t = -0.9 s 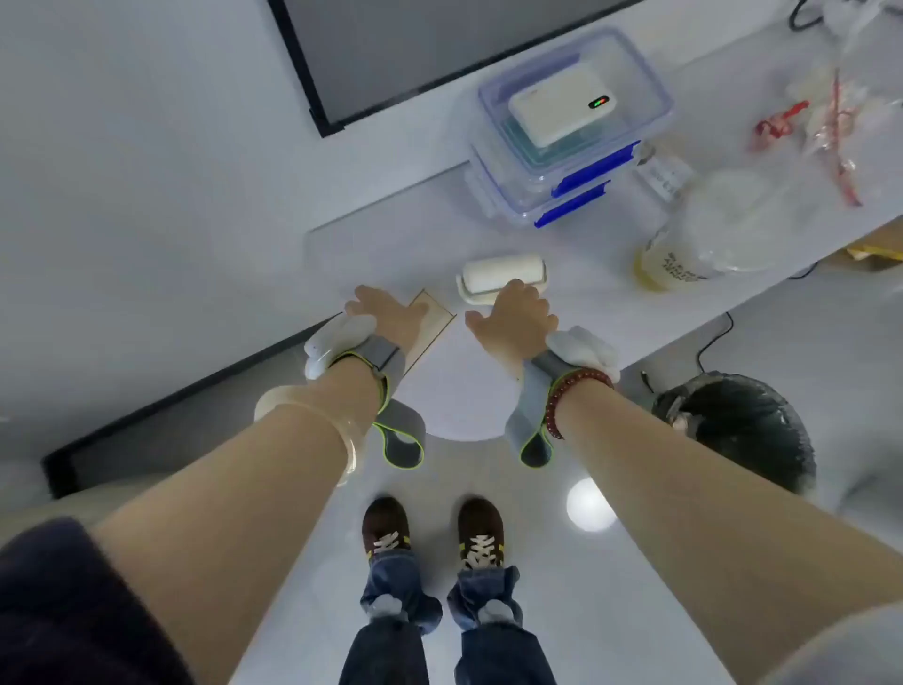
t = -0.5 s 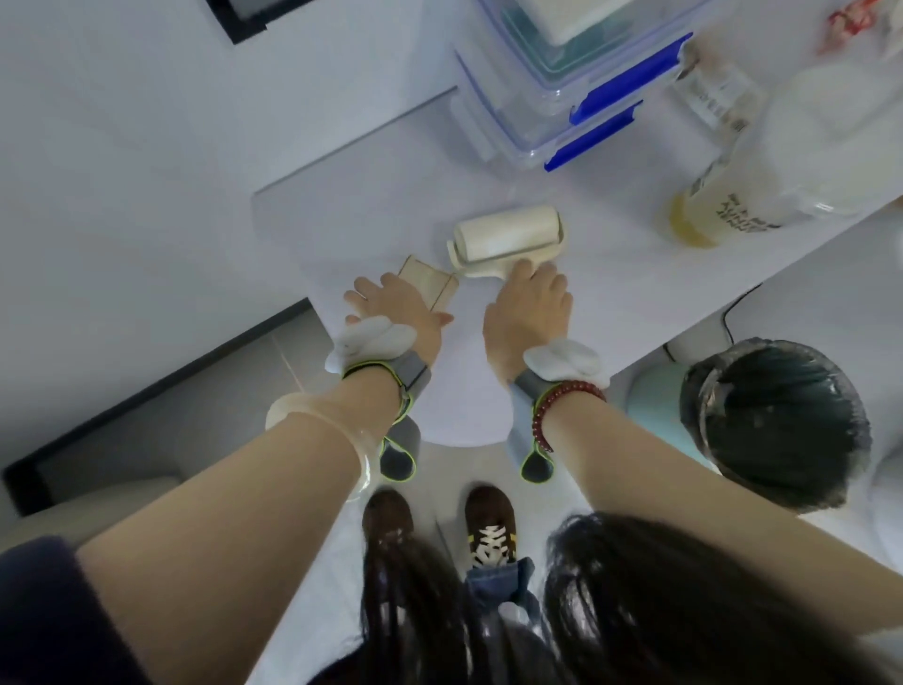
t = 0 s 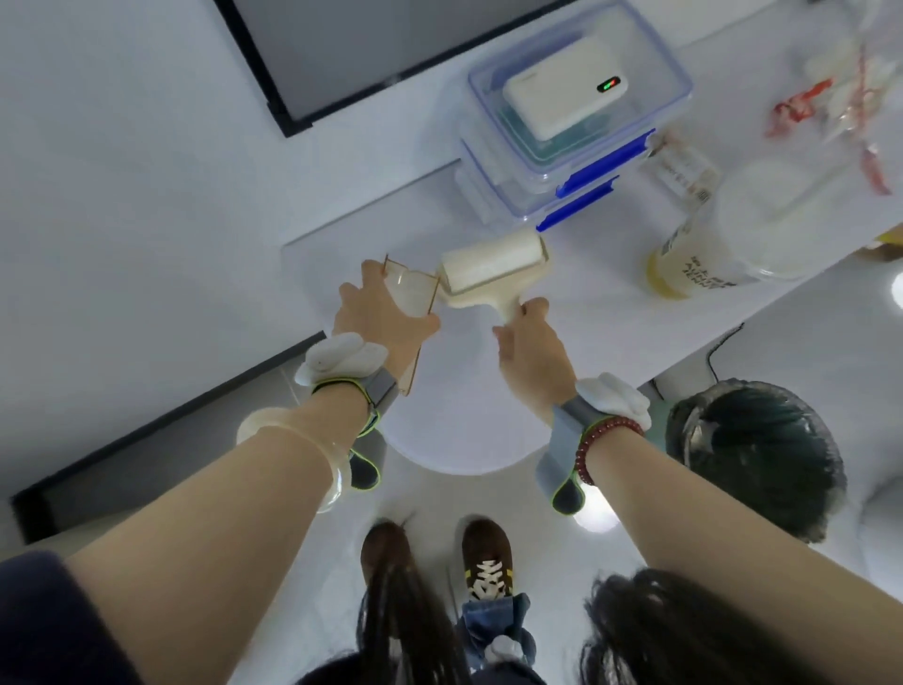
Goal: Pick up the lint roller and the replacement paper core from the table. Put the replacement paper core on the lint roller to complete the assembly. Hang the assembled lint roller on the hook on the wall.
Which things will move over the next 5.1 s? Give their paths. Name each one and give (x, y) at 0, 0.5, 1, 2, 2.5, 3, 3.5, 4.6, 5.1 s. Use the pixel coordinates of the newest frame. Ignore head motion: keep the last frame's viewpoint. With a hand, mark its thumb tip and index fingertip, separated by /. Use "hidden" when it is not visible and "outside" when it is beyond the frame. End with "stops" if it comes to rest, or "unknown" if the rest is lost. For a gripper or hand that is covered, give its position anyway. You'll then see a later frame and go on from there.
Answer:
cream lint roller with handle: (497, 278) outside hidden hidden hidden hidden hidden hidden hidden
right hand: (500, 321)/(515, 320) (227, 49)/(294, 27) unknown

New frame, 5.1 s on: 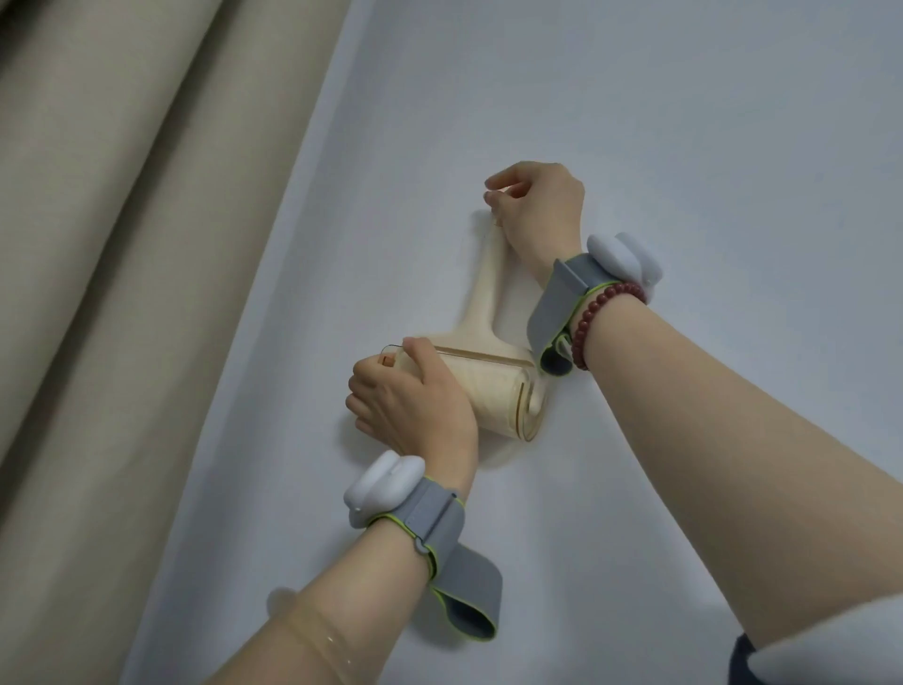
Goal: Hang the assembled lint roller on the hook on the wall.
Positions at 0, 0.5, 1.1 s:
translucent amber roller sleeve: (473, 391) (458, 408) (458, 400)
left hand: (401, 346)/(392, 363) (388, 360)/(378, 375) (417, 391)/(380, 364)
right hand: (499, 193)/(488, 191) (483, 206)/(490, 214) (556, 286)/(570, 260)

